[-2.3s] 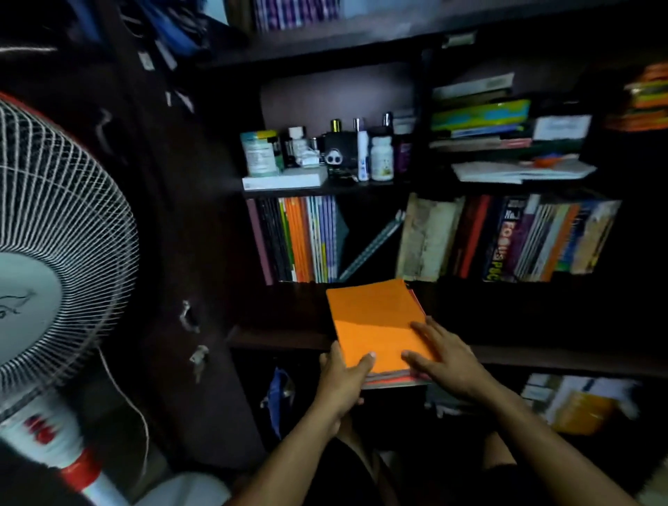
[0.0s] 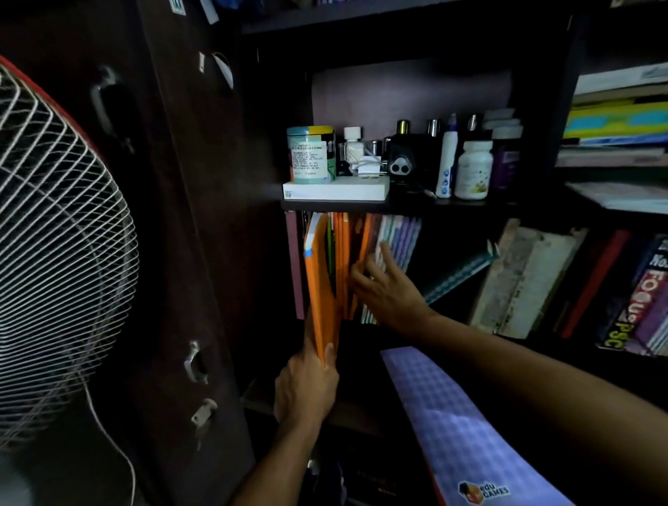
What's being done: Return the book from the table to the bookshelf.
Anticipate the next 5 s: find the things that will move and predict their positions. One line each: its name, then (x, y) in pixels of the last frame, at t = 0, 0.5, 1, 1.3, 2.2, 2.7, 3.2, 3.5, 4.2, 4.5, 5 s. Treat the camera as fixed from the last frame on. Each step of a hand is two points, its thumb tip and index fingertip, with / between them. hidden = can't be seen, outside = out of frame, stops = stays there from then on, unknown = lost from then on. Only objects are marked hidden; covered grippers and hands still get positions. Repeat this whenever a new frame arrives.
orange notebook: (322, 287) (375, 288) (401, 286) (393, 272) (414, 268) (373, 253) (396, 252) (389, 252) (428, 251) stops
purple checked notebook: (464, 438) (464, 438) (464, 438) (464, 438) (464, 438) (464, 438) (464, 438) (464, 438) (464, 438) (500, 404) (479, 348)
bunch of purple, teal and white notebooks: (395, 256) (449, 275) (460, 274) (458, 275) (449, 275) (407, 264) (429, 262) (420, 261) (416, 260) (416, 266) (467, 253)
left hand: (328, 340)/(305, 312) (345, 343)/(337, 303) (342, 346)/(344, 310) (345, 331)/(344, 298) (373, 312)/(356, 290) (354, 297)/(337, 288) (373, 302)/(367, 302) (364, 297)/(362, 312) (422, 321)/(401, 327) (443, 357)/(413, 343) (379, 312)/(370, 305)
right hand: (372, 292)/(363, 271) (380, 321)/(378, 291) (375, 322)/(379, 309) (369, 322)/(369, 310) (425, 295)/(471, 276) (396, 297)/(417, 253) (410, 274)/(442, 241) (399, 278)/(428, 241) (405, 278)/(411, 261) (412, 291)/(416, 284) (450, 316)/(453, 283)

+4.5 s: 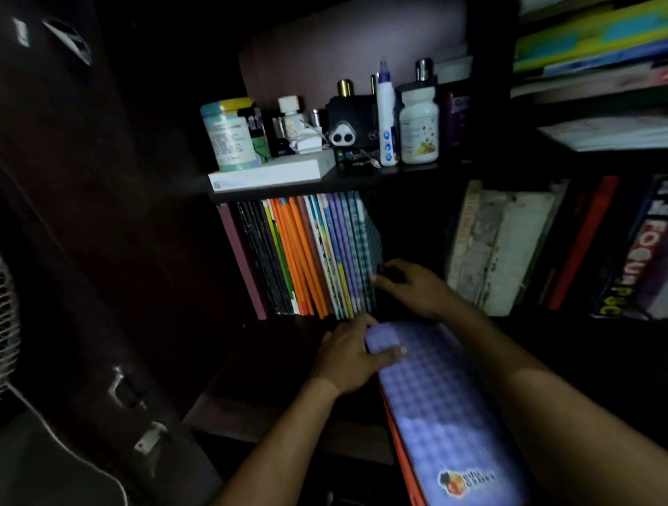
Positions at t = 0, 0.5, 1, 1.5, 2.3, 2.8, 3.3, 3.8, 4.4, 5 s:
purple checked notebook: (444, 417) (397, 352) (401, 274) (290, 253) (274, 254) (272, 252) (345, 253) (399, 262) (351, 271) (356, 249)
bunch of purple, teal and white notebooks: (344, 254) (370, 234) (370, 234) (370, 234) (354, 249) (384, 238) (402, 232) (435, 235) (436, 232) (401, 231)
left hand: (406, 349)/(377, 335) (331, 306)/(322, 299) (377, 334)/(373, 317) (301, 317)/(278, 305) (283, 317)/(253, 307) (285, 317)/(251, 304) (332, 321)/(328, 316) (365, 331)/(364, 313) (337, 324)/(330, 326) (380, 299)/(355, 294)
right hand: (371, 277)/(380, 267) (409, 303)/(413, 263) (433, 271)/(443, 245) (394, 319)/(403, 265) (354, 291)/(382, 245) (372, 286)/(404, 230) (372, 282)/(417, 230) (397, 269)/(431, 248) (395, 269)/(437, 252) (378, 271)/(409, 241)

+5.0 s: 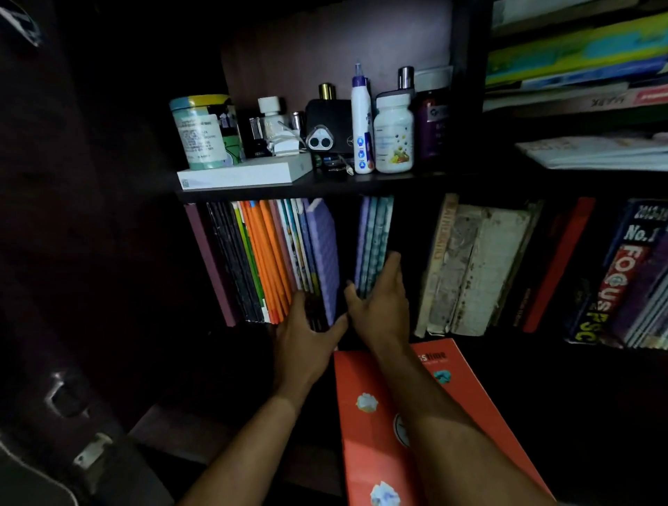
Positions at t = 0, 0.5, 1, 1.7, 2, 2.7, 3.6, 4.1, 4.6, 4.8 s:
red notebook with light bulb cover: (417, 428) (417, 428) (417, 428) (399, 391) (388, 369) (361, 335) (422, 299) (364, 254) (349, 250) (351, 250)
bunch of purple, teal and white notebooks: (373, 242) (335, 251) (331, 251) (324, 249) (324, 249) (324, 249) (324, 249) (328, 261) (326, 253) (327, 252)
left hand: (349, 313)/(324, 306) (328, 306)/(319, 310) (340, 314)/(339, 321) (335, 326)/(330, 321) (319, 312)/(313, 312) (324, 345)/(320, 297) (296, 310)/(268, 285) (320, 317)/(270, 278) (328, 309)/(270, 278) (329, 313)/(283, 274)
right hand: (350, 282)/(385, 253) (334, 289)/(353, 253) (336, 287)/(358, 276) (349, 306)/(359, 290) (353, 405)/(396, 354) (339, 433)/(364, 333) (404, 359)/(421, 323) (340, 304)/(370, 258) (312, 296)/(358, 241) (313, 298)/(358, 238)

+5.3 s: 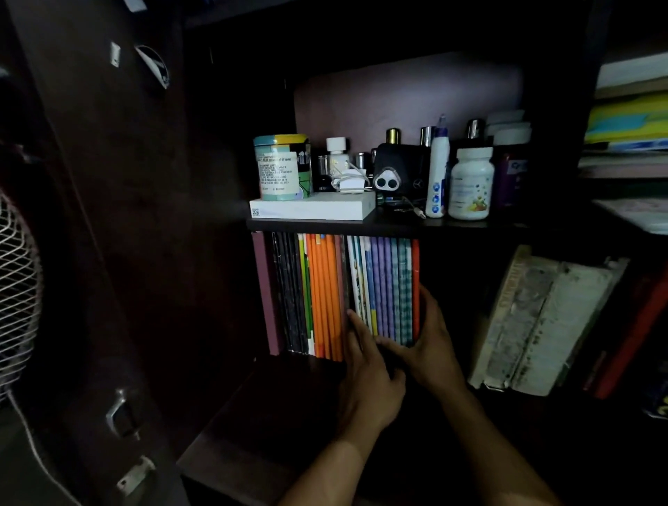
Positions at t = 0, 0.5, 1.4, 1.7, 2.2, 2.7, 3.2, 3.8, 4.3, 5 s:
red notebook with light bulb cover: (415, 289) (414, 291) (415, 293) (422, 296) (426, 291) (425, 296) (426, 294) (440, 322) stops
bunch of purple, teal and white notebooks: (390, 290) (386, 291) (386, 299) (389, 299) (389, 294) (395, 296) (394, 297) (399, 314) stops
left hand: (402, 359)/(347, 310) (380, 350)/(343, 297) (370, 343)/(357, 323) (407, 368)/(372, 329) (394, 348)/(352, 325) (368, 322)/(376, 335) (396, 344)/(354, 309) outside/(643, 503) unknown
right hand: (374, 340)/(417, 281) (368, 343)/(422, 284) (402, 343)/(422, 294) (415, 335)/(426, 293) (383, 342)/(424, 296) (400, 351)/(424, 296) (404, 349)/(431, 300) outside unknown

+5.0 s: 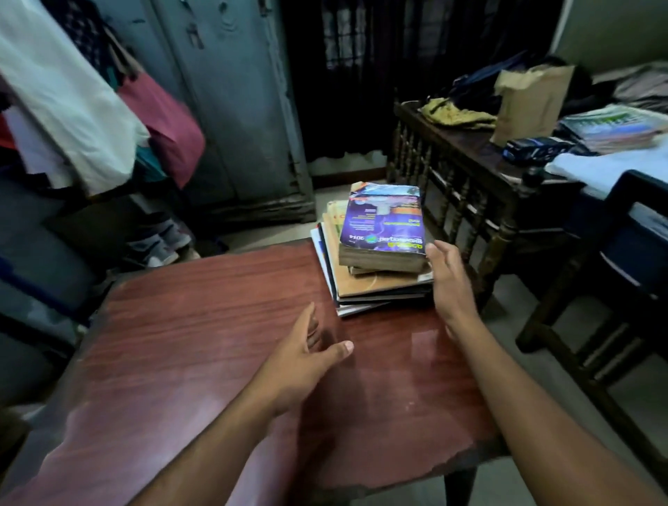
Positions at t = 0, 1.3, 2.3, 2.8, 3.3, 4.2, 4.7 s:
thick purple yearbook: (383, 224) (206, 355) (282, 343) (155, 341) outside outside outside
green paperback book: (360, 270) hidden (182, 360) outside hidden hidden outside
stack of books with tan cover on top: (371, 284) (212, 442) (251, 440) (251, 440) hidden hidden hidden
left hand: (349, 349)/(313, 300) outside/(141, 439) (248, 379)/(254, 377) (13, 481)/(40, 424) unknown
right hand: (427, 245)/(427, 246) (235, 403)/(266, 355) (277, 366)/(306, 325) (77, 427)/(150, 314) unknown

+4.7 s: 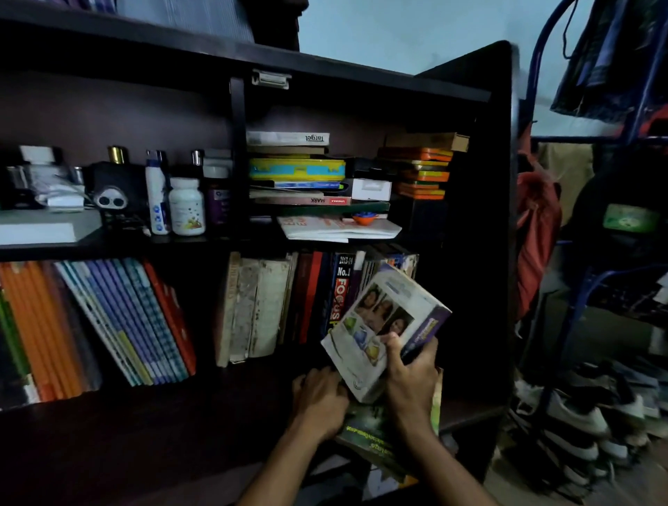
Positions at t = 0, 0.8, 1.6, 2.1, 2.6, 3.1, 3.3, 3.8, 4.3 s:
thick purple yearbook: (384, 332) (394, 352) (389, 349) (399, 353) stops
green paperback book: (381, 428) (395, 415) stops
dark blue Focus PSC book: (339, 290) (338, 292) (313, 316) (317, 349) (312, 347) (278, 328) (273, 324) (271, 314) (264, 312)
bunch of worn off-white books: (253, 308) (253, 308) (253, 308) (270, 295) (260, 292) (210, 291) (207, 294) (196, 300) (193, 314)
left hand: (342, 385)/(347, 374) (361, 292)/(340, 252) (303, 337)/(276, 286) (271, 322)/(220, 276) (284, 315)/(225, 265) (249, 311)/(166, 272) (247, 311)/(168, 275) (238, 317)/(166, 285) (221, 353)/(161, 345)
right hand: (391, 336)/(407, 336) (396, 334)/(440, 342) (329, 374)/(337, 336) (299, 357)/(341, 338) (292, 357)/(340, 333) (248, 358)/(282, 318) (246, 339)/(280, 304) (233, 362)/(254, 332) (234, 348)/(250, 327)

